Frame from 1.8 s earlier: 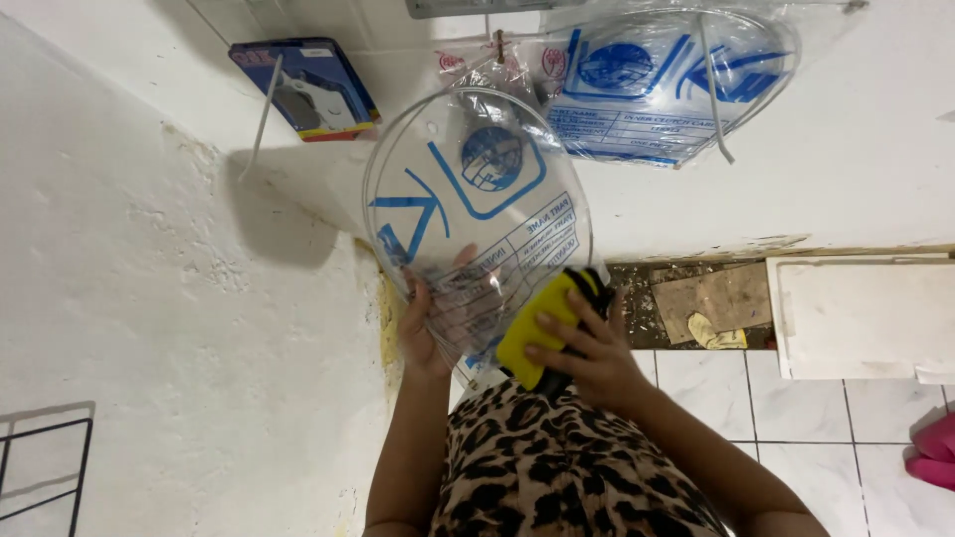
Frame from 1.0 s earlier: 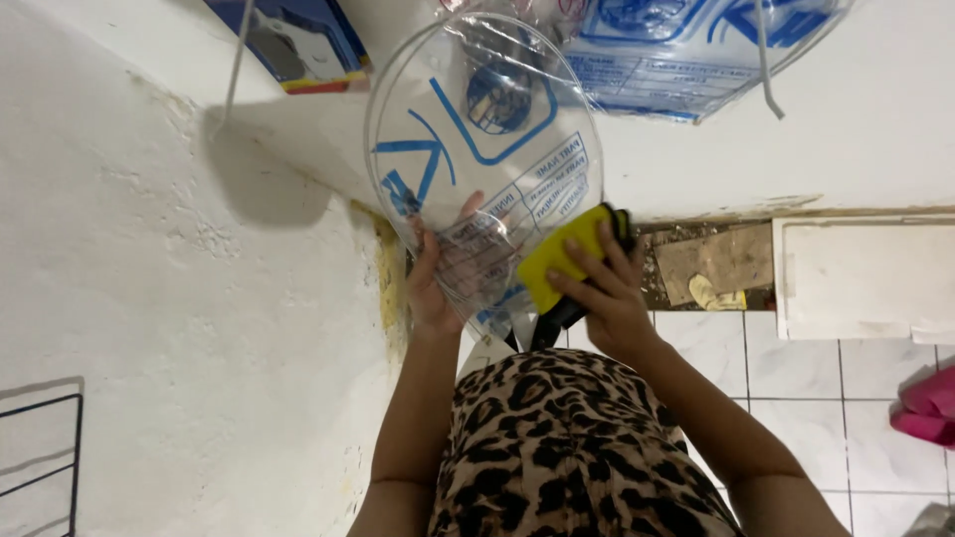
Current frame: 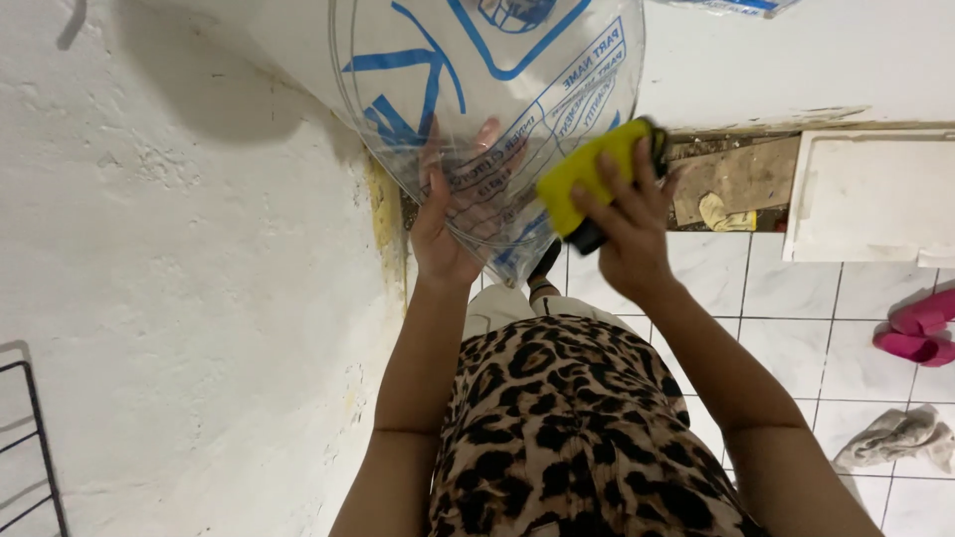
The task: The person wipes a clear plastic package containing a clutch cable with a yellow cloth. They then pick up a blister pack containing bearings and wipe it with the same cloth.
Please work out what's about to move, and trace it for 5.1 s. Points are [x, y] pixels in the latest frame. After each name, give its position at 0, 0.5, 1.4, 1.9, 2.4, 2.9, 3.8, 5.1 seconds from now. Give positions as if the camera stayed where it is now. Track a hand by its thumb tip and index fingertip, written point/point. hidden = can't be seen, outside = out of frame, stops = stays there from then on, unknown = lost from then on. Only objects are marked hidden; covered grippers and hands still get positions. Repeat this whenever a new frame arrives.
clear plastic clutch cable package with blue print: [486, 97] [489, 117] [491, 116] [491, 109] [499, 104] [542, 113] [557, 247] [623, 124]
yellow cloth with black edge: [600, 179] [620, 171] [614, 165] [581, 223] [524, 279] [526, 247] [595, 159] [555, 216]
left hand: [433, 175]/[435, 119] [438, 181]/[438, 129] [424, 185]/[438, 131] [407, 179]/[419, 130] [409, 198]/[444, 138] [444, 227]/[498, 198] [504, 267]/[541, 283] [513, 272]/[528, 254]
right hand: [603, 211]/[565, 193] [600, 200]/[579, 181] [579, 203]/[578, 172] [567, 260]/[541, 246] [537, 287]/[501, 294] [540, 287]/[499, 264] [580, 214]/[552, 193] [569, 233]/[524, 236]

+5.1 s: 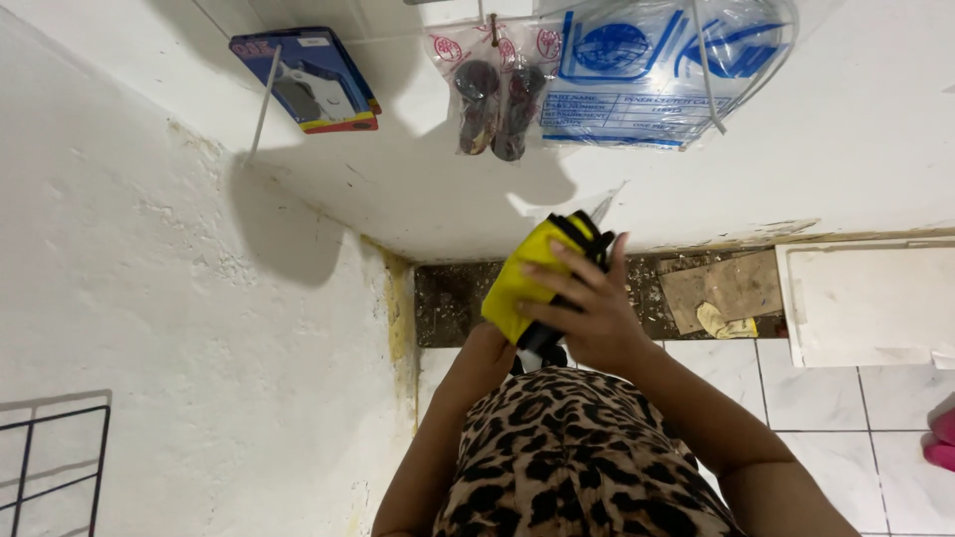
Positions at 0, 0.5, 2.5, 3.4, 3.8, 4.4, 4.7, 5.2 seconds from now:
clear plastic clutch cable package with blue print: [597, 213] [548, 246] [553, 309] [551, 185] [561, 102] [547, 70] [584, 198] hidden
yellow cloth with black edge: [543, 277] [530, 280] [675, 361] [642, 306] [655, 248] [651, 238] [652, 260] hidden
left hand: [515, 336]/[529, 322] [500, 329]/[519, 342] [432, 295]/[453, 307] [382, 229]/[414, 225] [341, 167]/[394, 166] [326, 153]/[377, 133] [394, 233]/[433, 222] [487, 22]/outside
right hand: [556, 290]/[519, 294] [551, 298]/[525, 285] [668, 345]/[647, 298] [653, 266]/[655, 283] [686, 191]/[658, 204] [685, 173]/[654, 179] [689, 220]/[669, 218] unknown

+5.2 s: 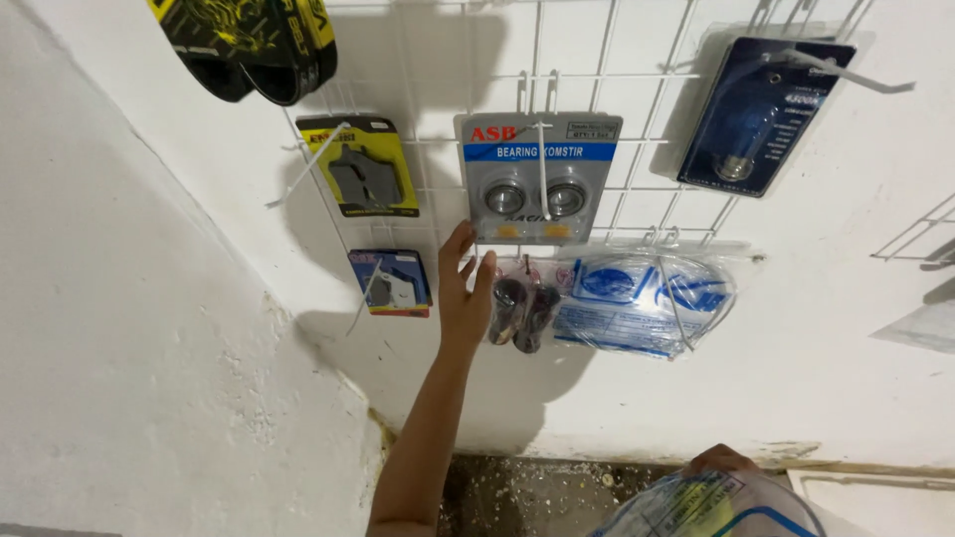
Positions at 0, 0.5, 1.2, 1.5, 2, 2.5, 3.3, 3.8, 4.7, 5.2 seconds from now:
clear plastic clutch cable package with blue print: hidden hidden [600, 472] [548, 394] [507, 327] [506, 316] [513, 339] stops
yellow cloth with black edge: hidden hidden [675, 518] [607, 472] [561, 413] [559, 395] [561, 289] [584, 295] [600, 355] [626, 461]
gray ASB bearing blister pack: [537, 178] [545, 187] [521, 180] [521, 180] [521, 180] [521, 180] [530, 171] [538, 185] [537, 232] [525, 349]
left hand: [494, 257]/[462, 224] [510, 236]/[490, 229] [459, 269]/[431, 238] [419, 385]/[465, 359] [427, 323]/[435, 318] [438, 309]/[442, 306] [475, 210]/[451, 193] [487, 220]/[472, 229] [490, 273]/[486, 265] [484, 400]/[483, 358]

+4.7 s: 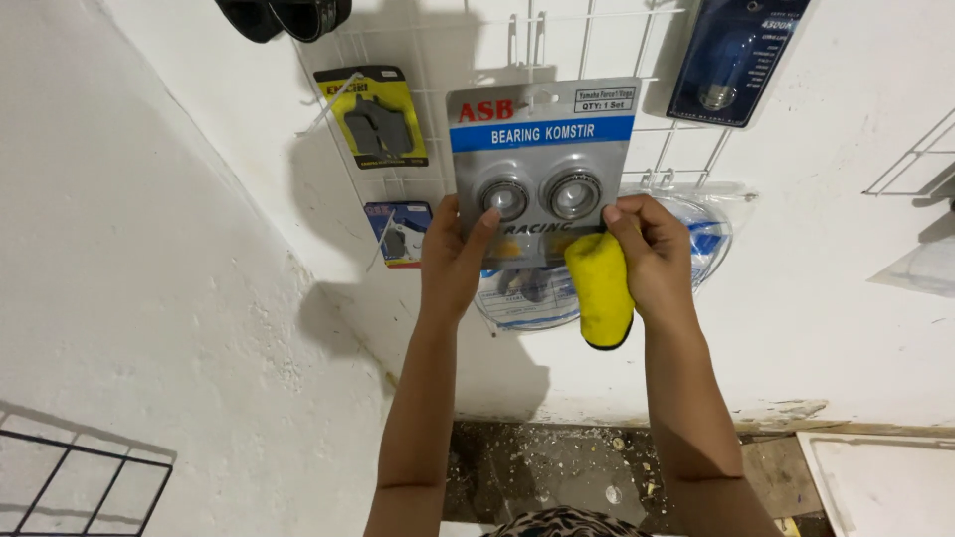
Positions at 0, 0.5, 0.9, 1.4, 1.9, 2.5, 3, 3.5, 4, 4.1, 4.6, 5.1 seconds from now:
yellow cloth with black edge: [600, 289] [622, 382] [574, 377] [577, 365] [587, 365] [533, 386] [570, 359] [539, 365] [559, 345] [562, 347] [528, 384] [563, 358]
gray ASB bearing blister pack: [540, 173] [530, 284] [545, 394] [549, 390] [550, 397] [558, 390] [555, 403] [559, 391] [556, 402] [557, 402] [568, 399] [555, 408]
left hand: [496, 210]/[492, 204] [491, 331]/[490, 293] [534, 410]/[538, 396] [534, 418]/[542, 406] [509, 408]/[536, 402] [522, 420]/[537, 420] [536, 425]/[542, 427] [536, 404]/[536, 422] [545, 419]/[546, 414] [544, 422]/[549, 412] [542, 442]/[545, 420] [546, 435]/[547, 409]
right hand: [608, 212]/[605, 213] [618, 303]/[614, 305] [599, 336]/[618, 344] [552, 390]/[574, 347] [581, 369]/[583, 341] [537, 399]/[539, 396] [562, 370]/[560, 351] [540, 371]/[534, 355] [551, 353]/[550, 356] [554, 354]/[550, 353] [532, 394]/[542, 401] [559, 368]/[555, 361]

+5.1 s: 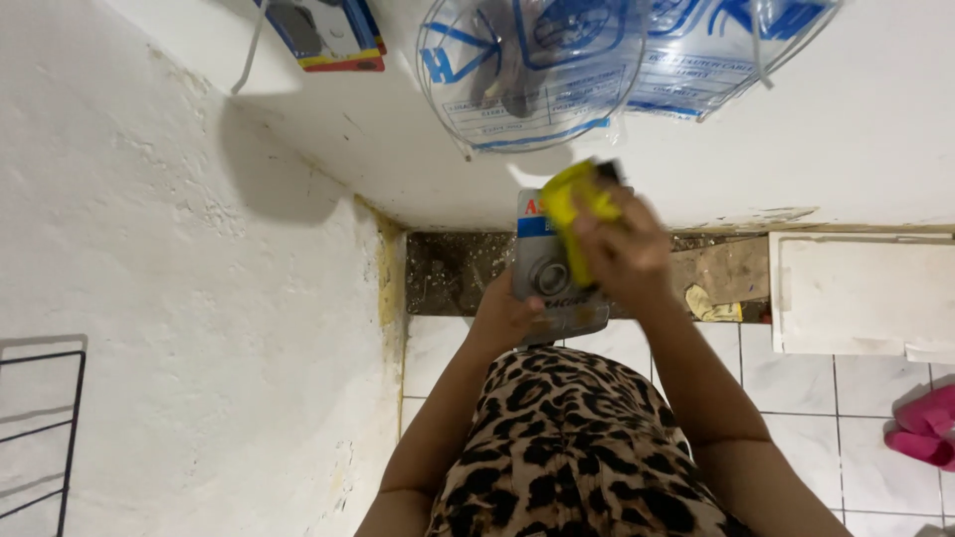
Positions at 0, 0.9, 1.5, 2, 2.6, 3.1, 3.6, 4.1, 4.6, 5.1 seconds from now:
yellow cloth with black edge: [579, 212] [575, 196] [531, 238] [580, 216] [552, 201] [525, 223] [554, 202] [551, 193] [512, 226] [563, 190]
gray ASB bearing blister pack: [561, 268] [567, 262] [573, 255] [561, 263] [554, 272] [544, 262] [540, 265] [531, 257] [547, 261] [535, 262]
left hand: [550, 301]/[548, 267] [562, 304]/[552, 287] [547, 300]/[537, 270] [547, 299]/[541, 267] [541, 313]/[536, 280] [530, 305]/[527, 284] [521, 286]/[528, 283] stops
right hand: [573, 224]/[568, 215] [563, 214]/[568, 217] [539, 260]/[535, 253] [572, 235]/[582, 244] [548, 240]/[554, 240] [523, 239]/[519, 217] [543, 210]/[540, 210] [535, 206]/[538, 212] [511, 239]/[513, 244] [548, 192]/[548, 200]

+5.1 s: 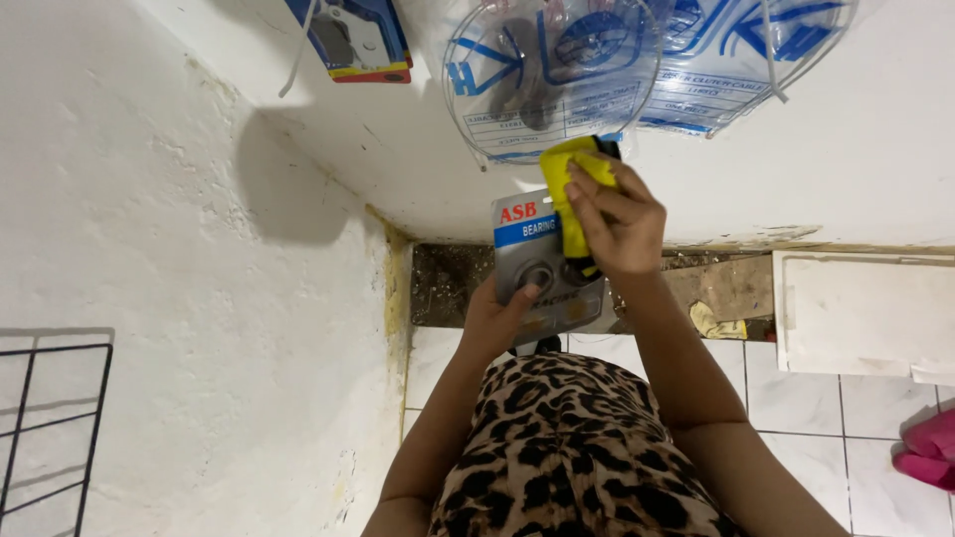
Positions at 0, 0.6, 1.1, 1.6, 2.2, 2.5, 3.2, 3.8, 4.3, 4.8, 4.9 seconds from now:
yellow cloth with black edge: [579, 194] [565, 231] [602, 201] [589, 207] [592, 204] [564, 229] [552, 238] [542, 222] [558, 241] [571, 232] [546, 256]
gray ASB bearing blister pack: [549, 264] [543, 255] [539, 251] [537, 253] [538, 252] [536, 250] [529, 247] [554, 253] [560, 262] [569, 291] [567, 297]
left hand: [534, 289]/[535, 283] [529, 276]/[531, 275] [525, 278]/[525, 276] [517, 277]/[521, 267] [520, 277]/[524, 270] [517, 271]/[523, 264] [511, 271]/[514, 266] [548, 285]/[535, 269] [549, 293]/[538, 278] [555, 310]/[543, 301] [558, 311]/[546, 307]
right hand: [565, 195]/[564, 203] [563, 227]/[563, 239] [589, 203]/[592, 219] [580, 206]/[580, 230] [581, 215]/[583, 227] [560, 230]/[560, 235] [553, 241]/[551, 242] [548, 235]/[544, 235] [563, 247]/[553, 237] [580, 252]/[563, 246] [563, 273]/[545, 269]

